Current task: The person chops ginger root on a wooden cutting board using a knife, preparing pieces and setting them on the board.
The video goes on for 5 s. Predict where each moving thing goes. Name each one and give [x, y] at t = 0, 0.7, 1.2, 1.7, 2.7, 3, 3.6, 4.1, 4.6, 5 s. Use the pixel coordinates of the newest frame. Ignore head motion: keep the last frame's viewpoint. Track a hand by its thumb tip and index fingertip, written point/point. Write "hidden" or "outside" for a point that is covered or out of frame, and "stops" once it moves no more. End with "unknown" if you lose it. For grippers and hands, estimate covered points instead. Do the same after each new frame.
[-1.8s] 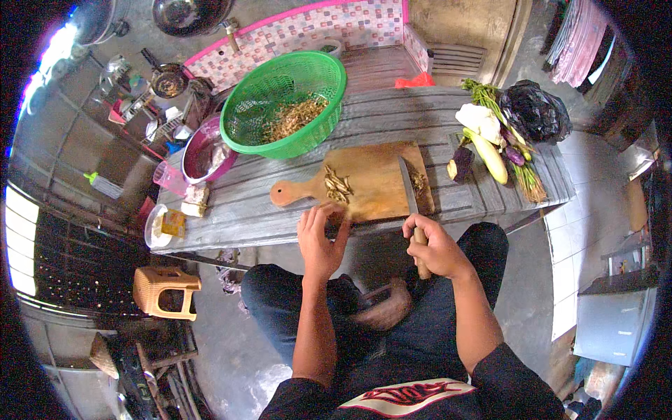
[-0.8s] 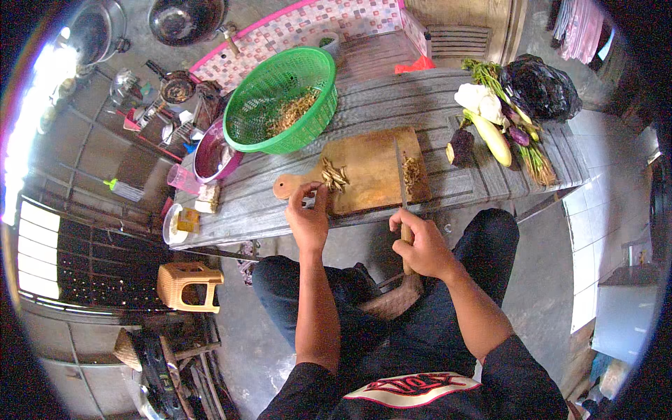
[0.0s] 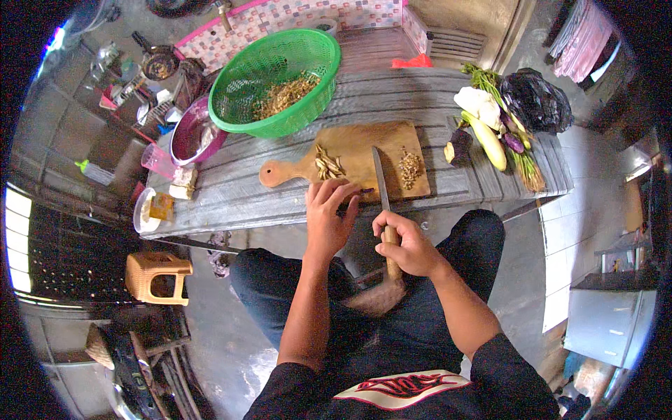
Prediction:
knife with wooden handle: [385, 205] [383, 200] [382, 195] [385, 188] [383, 197] [387, 194] [400, 198] [396, 196] [386, 196] [382, 190]
left hand: [355, 199]/[357, 187] [363, 203]/[363, 188] [369, 202]/[369, 185] [367, 210]/[366, 189] [367, 207]/[365, 187] [367, 204]/[365, 186] [369, 192]/[365, 182] [369, 193]/[368, 183] [365, 207]/[366, 190] [363, 207]/[364, 190]
right hand: [378, 251]/[380, 236] [378, 242]/[379, 232] [381, 236]/[382, 225] [379, 226]/[382, 217] [379, 234]/[382, 226] [385, 238]/[385, 225] [397, 244]/[392, 214] [396, 231]/[407, 212] [386, 216]/[401, 218] [383, 210]/[399, 209]

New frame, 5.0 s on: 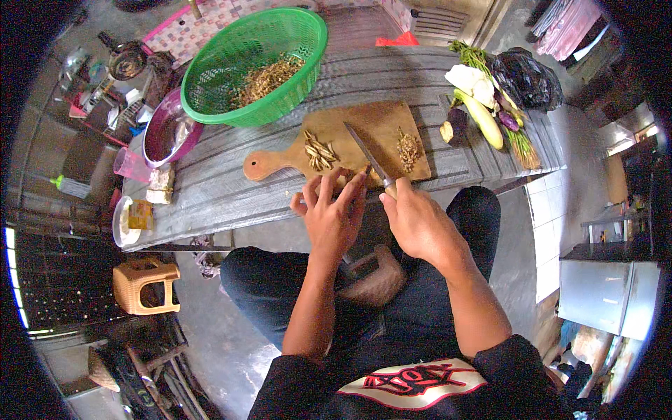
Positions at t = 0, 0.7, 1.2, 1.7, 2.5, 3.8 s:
knife with wooden handle: [381, 174] [378, 172] [389, 177] [386, 185] [383, 177] [378, 189]
left hand: [360, 193]/[361, 176] [363, 192]/[358, 175] [365, 172]/[357, 163] [363, 188]/[361, 179] [364, 197]/[363, 184] [358, 193]/[357, 178]
right hand: [384, 196]/[399, 193] [381, 193]/[398, 192] [397, 198]/[411, 198] [393, 210]/[406, 207] [389, 200]/[404, 196] [382, 215]/[398, 210]

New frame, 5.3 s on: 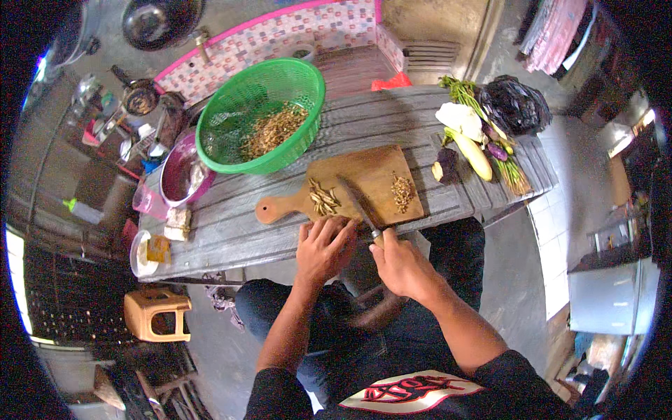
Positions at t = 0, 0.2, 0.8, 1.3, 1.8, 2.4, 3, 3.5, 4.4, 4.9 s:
knife with wooden handle: [371, 224] [363, 224] [362, 226] [362, 221] [360, 226] [388, 218] [362, 231] [362, 229] [394, 218] [405, 209]
left hand: [350, 237]/[354, 221] [347, 238]/[350, 222] [348, 239]/[350, 223] [348, 238]/[351, 218] [344, 238]/[345, 221] [344, 237]/[347, 221] [341, 235]/[333, 219] [334, 239]/[331, 241] [335, 238]/[331, 235] [312, 212]/[303, 210]
right hand: [373, 247]/[387, 244] [367, 246]/[381, 242] [366, 245]/[384, 254] [364, 240]/[381, 243] [363, 247]/[379, 247] [389, 239]/[400, 241] [367, 256]/[378, 249] [364, 253]/[372, 251] [397, 242]/[401, 241] [404, 235]/[404, 231]

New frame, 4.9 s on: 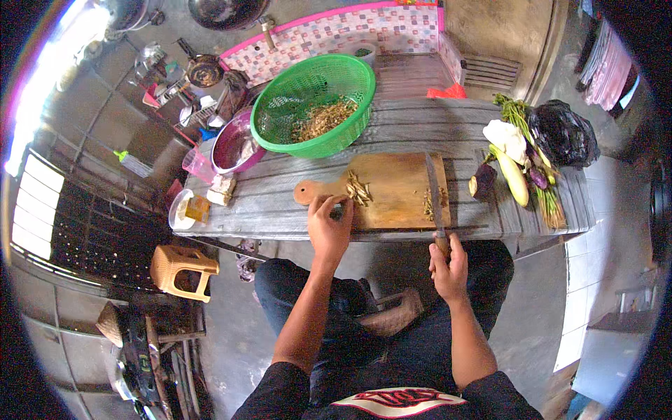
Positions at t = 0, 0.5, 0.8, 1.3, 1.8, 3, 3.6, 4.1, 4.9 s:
knife with wooden handle: [439, 218] [447, 213] [447, 214] [442, 215] [423, 224] [422, 227] [420, 224] [413, 229] [410, 229]
thin ginger strip: [348, 196] [338, 186] [397, 206] [394, 207] [397, 208] [403, 209] stops
left hand: [350, 203]/[342, 199] [338, 194]/[336, 193] [385, 209]/[387, 201] [387, 214]/[386, 207] [394, 219]/[398, 209] [408, 218]/[404, 209] [401, 219]/[400, 209] [399, 220]/[397, 209] [399, 225]/[400, 210]
right hand: [432, 244]/[433, 240] [441, 241]/[441, 233] [438, 242]/[440, 240] [435, 242]/[437, 237] [419, 257]/[429, 244] [420, 251]/[428, 259] [416, 247]/[422, 255] [405, 252]/[411, 260] [397, 253]/[403, 256]

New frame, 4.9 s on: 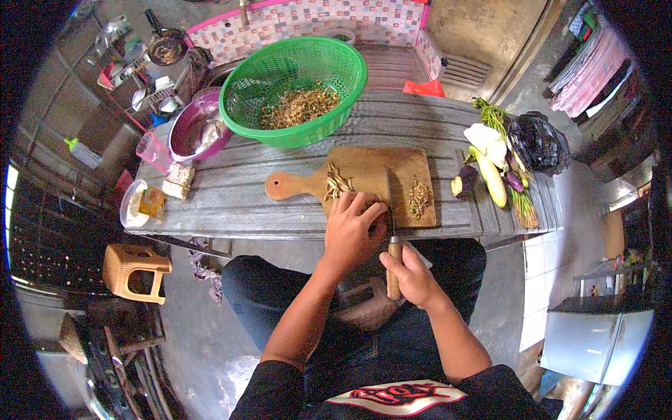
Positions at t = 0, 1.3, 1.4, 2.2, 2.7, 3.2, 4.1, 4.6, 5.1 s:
knife with wooden handle: [393, 227] [388, 221] [390, 223] [392, 219] [393, 220] [387, 229] [417, 220] [407, 222] [400, 221]
thin ginger strip: [384, 207] hidden hidden hidden [374, 207] [370, 209] [388, 202] [393, 206] [391, 209]
left hand: [380, 222]/[382, 208] [378, 220]/[380, 205] [378, 219]/[380, 206] [380, 217]/[381, 207] [365, 222]/[367, 214] [356, 217]/[356, 208] [384, 212]/[384, 200] stops
right hand: [381, 252]/[385, 254] [381, 241]/[380, 250] [384, 243]/[382, 252] [384, 243]/[382, 251] [386, 243]/[385, 251] [383, 254]/[377, 259] [410, 244]/[404, 248] [409, 241]/[399, 252] [402, 238]/[393, 254]

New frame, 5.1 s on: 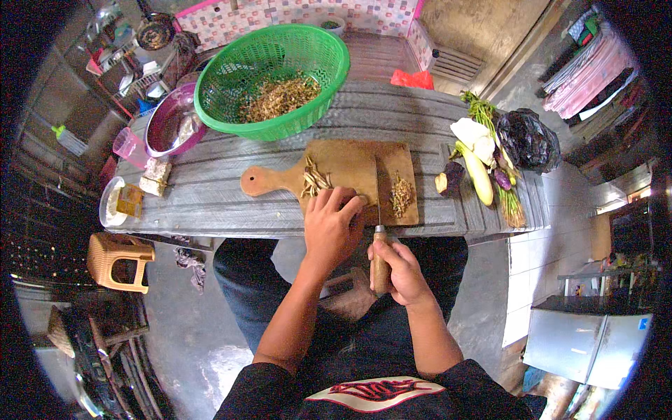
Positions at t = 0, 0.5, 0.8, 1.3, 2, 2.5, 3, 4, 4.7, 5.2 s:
knife with wooden handle: [379, 218] [384, 215] [381, 214] [375, 217] [372, 219] [374, 218] [371, 218] [372, 218] [367, 210] [373, 215]
right hand: [380, 237]/[372, 252] [388, 233]/[378, 251] [387, 232]/[376, 251] [381, 234]/[371, 252] [376, 237]/[364, 256] [378, 235]/[367, 255] [376, 235]/[365, 257] [379, 235]/[368, 256] [370, 228]/[362, 247] [379, 234]/[368, 255]

